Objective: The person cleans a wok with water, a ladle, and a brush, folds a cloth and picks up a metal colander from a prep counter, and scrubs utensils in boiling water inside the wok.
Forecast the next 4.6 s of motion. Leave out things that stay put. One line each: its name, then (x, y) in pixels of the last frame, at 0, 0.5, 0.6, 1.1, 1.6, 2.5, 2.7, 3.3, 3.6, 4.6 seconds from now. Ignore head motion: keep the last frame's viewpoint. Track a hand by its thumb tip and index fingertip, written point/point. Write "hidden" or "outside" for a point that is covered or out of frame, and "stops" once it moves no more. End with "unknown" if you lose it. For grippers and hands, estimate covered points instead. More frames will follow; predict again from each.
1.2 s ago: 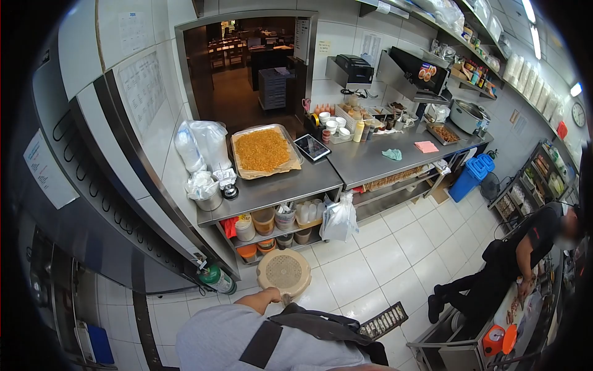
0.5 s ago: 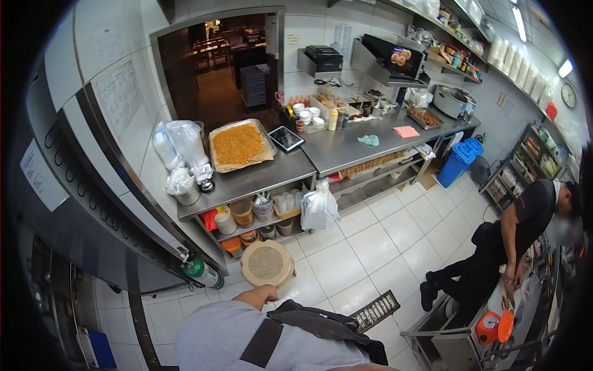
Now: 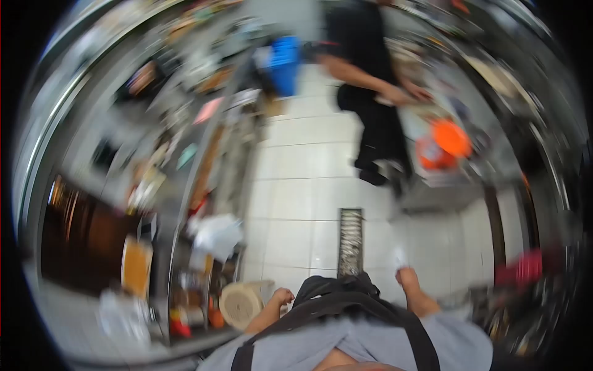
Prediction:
left hand: (291, 297)/(293, 298) (343, 234)/(342, 236) (353, 220)/(353, 221) (419, 223)/(418, 222) (504, 213)/(503, 214) (513, 175)/(510, 176) (512, 173)/(509, 173) (497, 132)/(497, 132) (492, 117)/(491, 119) (508, 82)/(506, 83)
right hand: (397, 274)/(398, 277) (436, 274)/(435, 275) (445, 268)/(444, 270) (459, 283)/(457, 286) (522, 254)/(520, 256) (533, 246)/(532, 250) (550, 205)/(550, 210) (538, 150)/(536, 148) (539, 127)/(538, 127) (531, 122)/(535, 125)

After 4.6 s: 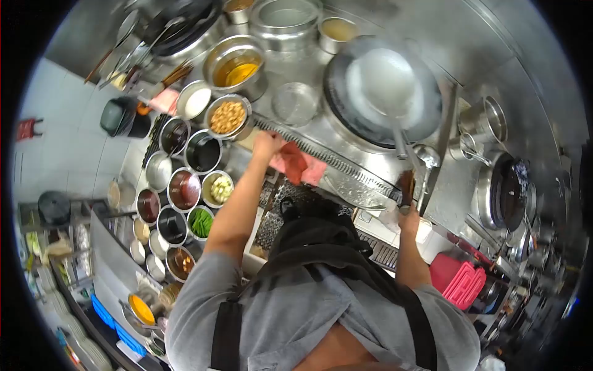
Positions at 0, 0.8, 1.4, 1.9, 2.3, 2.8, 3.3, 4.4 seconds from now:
bamboo wok brush: (406, 192) (411, 189) (438, 197) (434, 110) (425, 90) (415, 95) (422, 99) (429, 86)
small round metal sieve: (296, 104) (300, 99) (335, 49) (403, 73) (404, 78) (405, 75) (400, 75) (405, 71)
left hand: (278, 136)/(274, 140) (284, 102)/(278, 108) (321, 42)/(308, 31) (397, 73)/(398, 60) (407, 71)/(404, 63) (389, 76)/(379, 64) (405, 72)/(393, 60) (405, 71)/(398, 58)
right hand: (401, 212)/(412, 202) (405, 214)/(416, 202) (446, 218)/(444, 208) (442, 132)/(445, 118) (433, 105)/(428, 97) (427, 112)/(424, 100) (432, 112)/(427, 102) (438, 104)/(434, 93)

